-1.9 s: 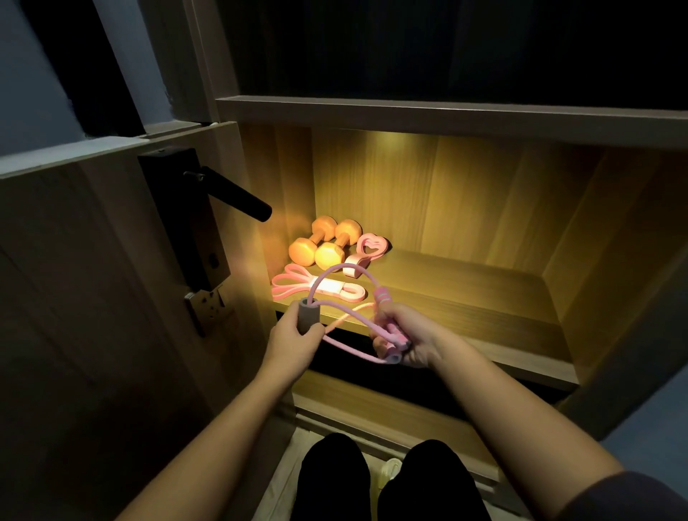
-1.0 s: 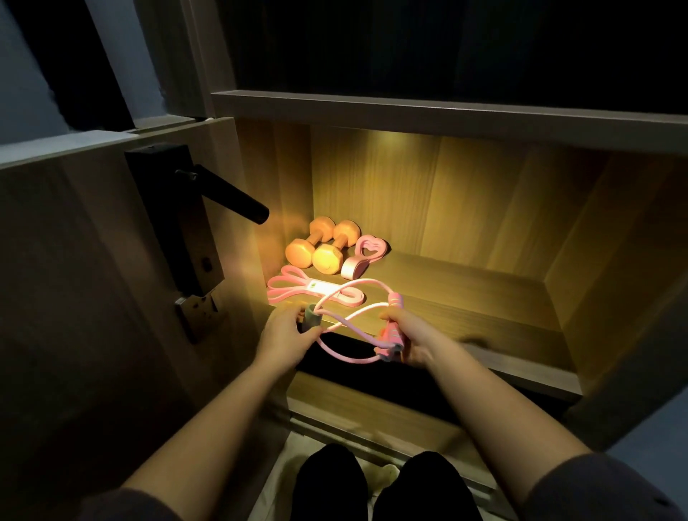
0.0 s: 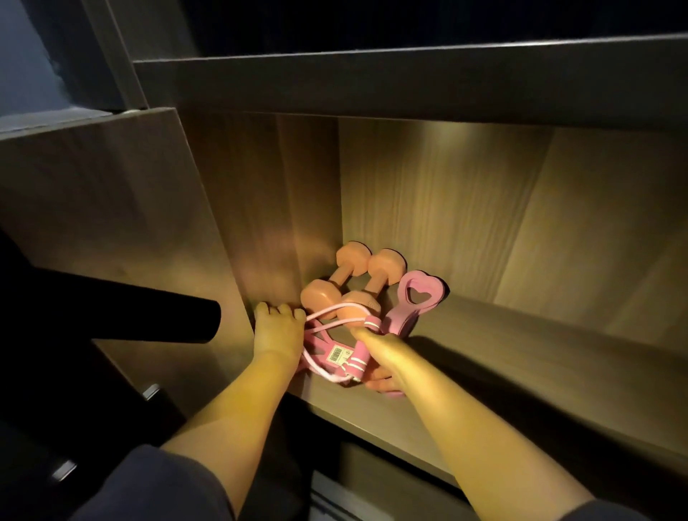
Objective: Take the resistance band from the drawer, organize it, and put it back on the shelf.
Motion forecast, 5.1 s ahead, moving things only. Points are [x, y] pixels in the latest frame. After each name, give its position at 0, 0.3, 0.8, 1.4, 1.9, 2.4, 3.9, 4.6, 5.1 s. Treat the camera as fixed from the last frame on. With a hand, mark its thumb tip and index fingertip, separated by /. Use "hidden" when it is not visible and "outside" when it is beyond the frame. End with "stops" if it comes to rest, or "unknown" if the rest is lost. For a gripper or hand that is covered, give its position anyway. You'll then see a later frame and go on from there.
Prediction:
left hand: [290, 340]/[292, 315] [295, 333]/[296, 301] [301, 348]/[316, 297] [304, 360]/[320, 297] [332, 361]/[332, 354] [311, 374]/[313, 364] outside/[411, 507] [626, 272]/[550, 252] outside
right hand: [353, 328]/[362, 347] [372, 328]/[381, 350] [365, 325]/[377, 337] [371, 329]/[386, 337] [366, 342]/[377, 345] [362, 339]/[369, 336] outside [651, 299]/[603, 225] outside

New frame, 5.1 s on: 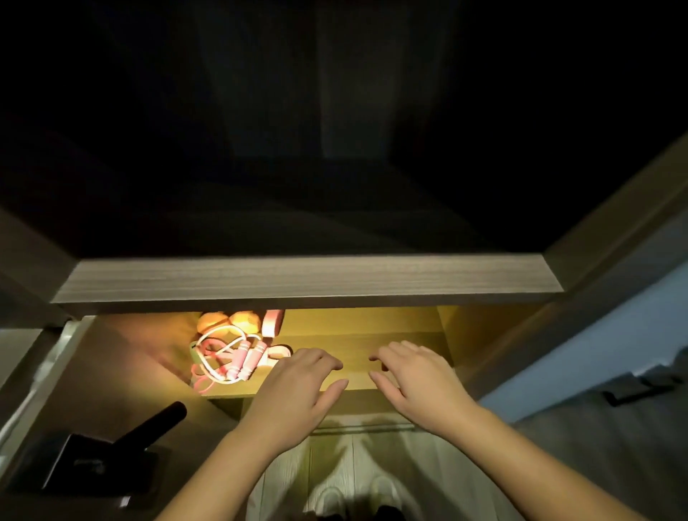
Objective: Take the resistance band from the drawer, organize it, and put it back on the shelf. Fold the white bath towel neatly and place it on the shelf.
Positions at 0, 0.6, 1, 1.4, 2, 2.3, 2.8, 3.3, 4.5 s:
left hand: [347, 376]/[346, 361] [491, 374]/[481, 356] outside/[685, 378] outside outside outside outside/[682, 269] outside outside
right hand: [368, 371]/[367, 356] [499, 373]/[488, 352] outside outside outside outside outside outside outside

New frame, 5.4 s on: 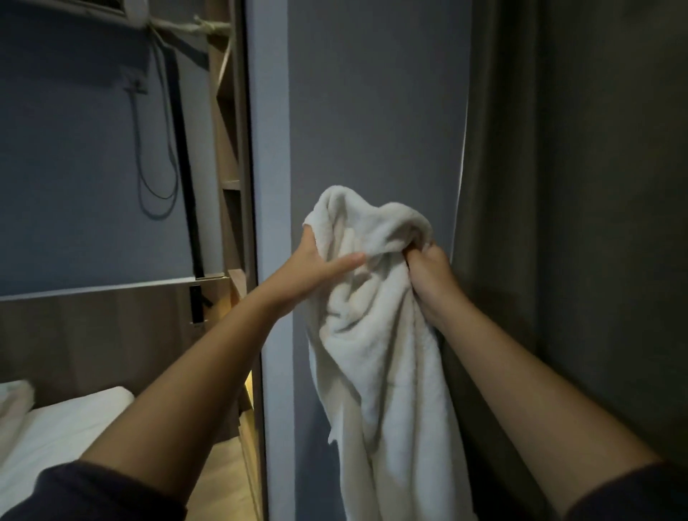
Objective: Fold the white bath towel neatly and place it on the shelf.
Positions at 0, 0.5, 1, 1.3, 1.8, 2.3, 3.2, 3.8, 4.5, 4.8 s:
white bath towel: [382, 349] [245, 350] [137, 363] [135, 351] [166, 322] [191, 304] [198, 311] [163, 338] [179, 350] [176, 351]
left hand: [367, 255]/[339, 214] [199, 230]/[199, 218] [128, 248]/[137, 241] [150, 259]/[156, 253] [157, 264]/[164, 252] [193, 267]/[203, 259] [207, 287]/[213, 284] [188, 304]/[190, 299] [200, 298]/[200, 296] [200, 302]/[199, 300]
right hand: [400, 237]/[390, 239] [263, 259]/[264, 249] [160, 320]/[174, 327] [156, 315]/[171, 310] [174, 297]/[175, 296] [204, 290]/[209, 287] [204, 307]/[209, 302] [181, 323]/[188, 311] [204, 345]/[206, 345] [198, 340]/[206, 341]

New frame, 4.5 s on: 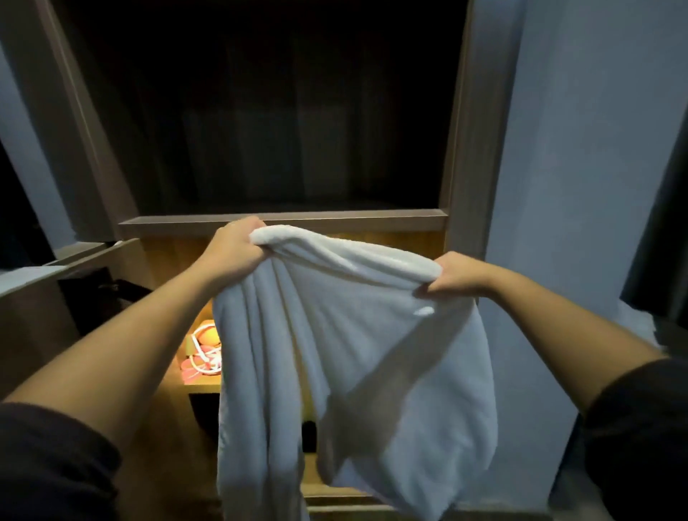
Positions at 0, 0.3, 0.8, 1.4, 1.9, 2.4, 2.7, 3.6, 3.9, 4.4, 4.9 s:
white bath towel: [349, 360] [340, 371] [339, 399] [335, 404] [352, 416] [345, 405] [342, 395] [348, 414] [356, 414] [349, 392] [335, 419]
left hand: [272, 246]/[270, 241] [253, 265]/[248, 262] [232, 288]/[239, 277] [292, 294]/[282, 289] [339, 303]/[340, 307] [350, 285]/[347, 283] [330, 337]/[326, 322] [345, 294]/[348, 294] [322, 313]/[315, 314] [274, 315]/[276, 323] [337, 282]/[347, 286]
right hand: [417, 294]/[425, 289] [421, 287]/[417, 286] [442, 341]/[447, 336] [393, 284]/[394, 292] [343, 297]/[353, 298] [336, 320]/[344, 314] [355, 276]/[368, 288] [351, 312]/[344, 281] [369, 291]/[366, 277] [407, 273]/[412, 261] [356, 310]/[353, 293]

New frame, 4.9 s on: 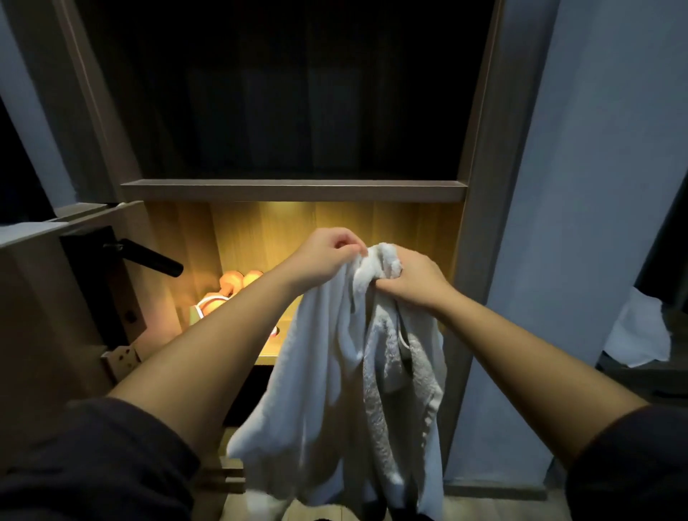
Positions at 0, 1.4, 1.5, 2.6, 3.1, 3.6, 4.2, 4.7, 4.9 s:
white bath towel: [350, 387] [364, 393] [366, 394] [365, 370] [370, 379] [371, 391] [378, 411] [370, 458] outside
left hand: [354, 247]/[365, 251] [351, 265]/[330, 284] [361, 259]/[348, 283] [292, 293]/[287, 313] [311, 293]/[308, 305] [370, 340]/[380, 306] [357, 403]/[372, 383] [367, 405]/[372, 401] [363, 484]/[374, 483]
right hand: [373, 277]/[370, 261] [381, 292]/[376, 256] [365, 312]/[355, 259] [428, 261]/[443, 258] [424, 265]/[443, 271] [395, 303]/[412, 308] [395, 356]/[416, 347] [391, 373]/[391, 380] [391, 448]/[394, 462]

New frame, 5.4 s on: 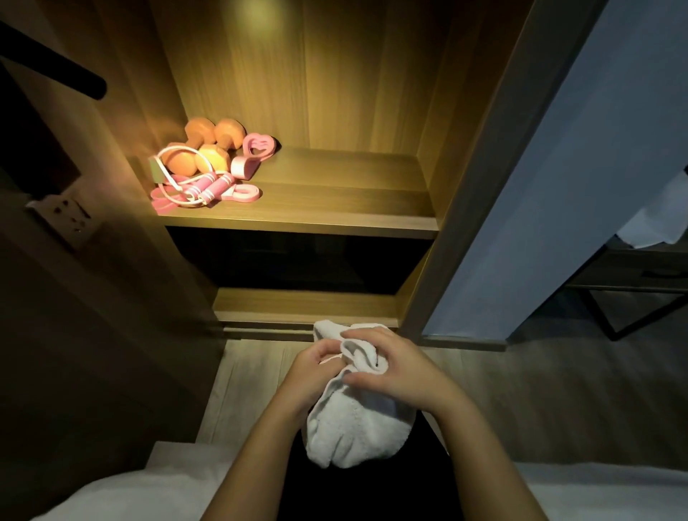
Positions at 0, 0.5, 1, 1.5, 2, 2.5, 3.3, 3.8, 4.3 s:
white bath towel: [358, 403] [359, 399] [363, 397] [361, 393] [369, 400] [370, 396] [350, 348] [338, 343] [333, 334]
left hand: [350, 362]/[356, 353] [326, 367]/[335, 366] [327, 356]/[331, 373] [326, 350]/[337, 358] [329, 360]/[340, 368] [322, 331]/[337, 333] [259, 252]/[261, 260] [259, 251]/[264, 262] [261, 246]/[264, 257]
right hand: [343, 372]/[339, 335] [348, 379]/[339, 353] [348, 358]/[346, 354] [352, 336]/[343, 342] [334, 357]/[341, 366] [346, 347]/[358, 351] [394, 341]/[387, 350] [408, 337]/[411, 317] [384, 310]/[378, 290]

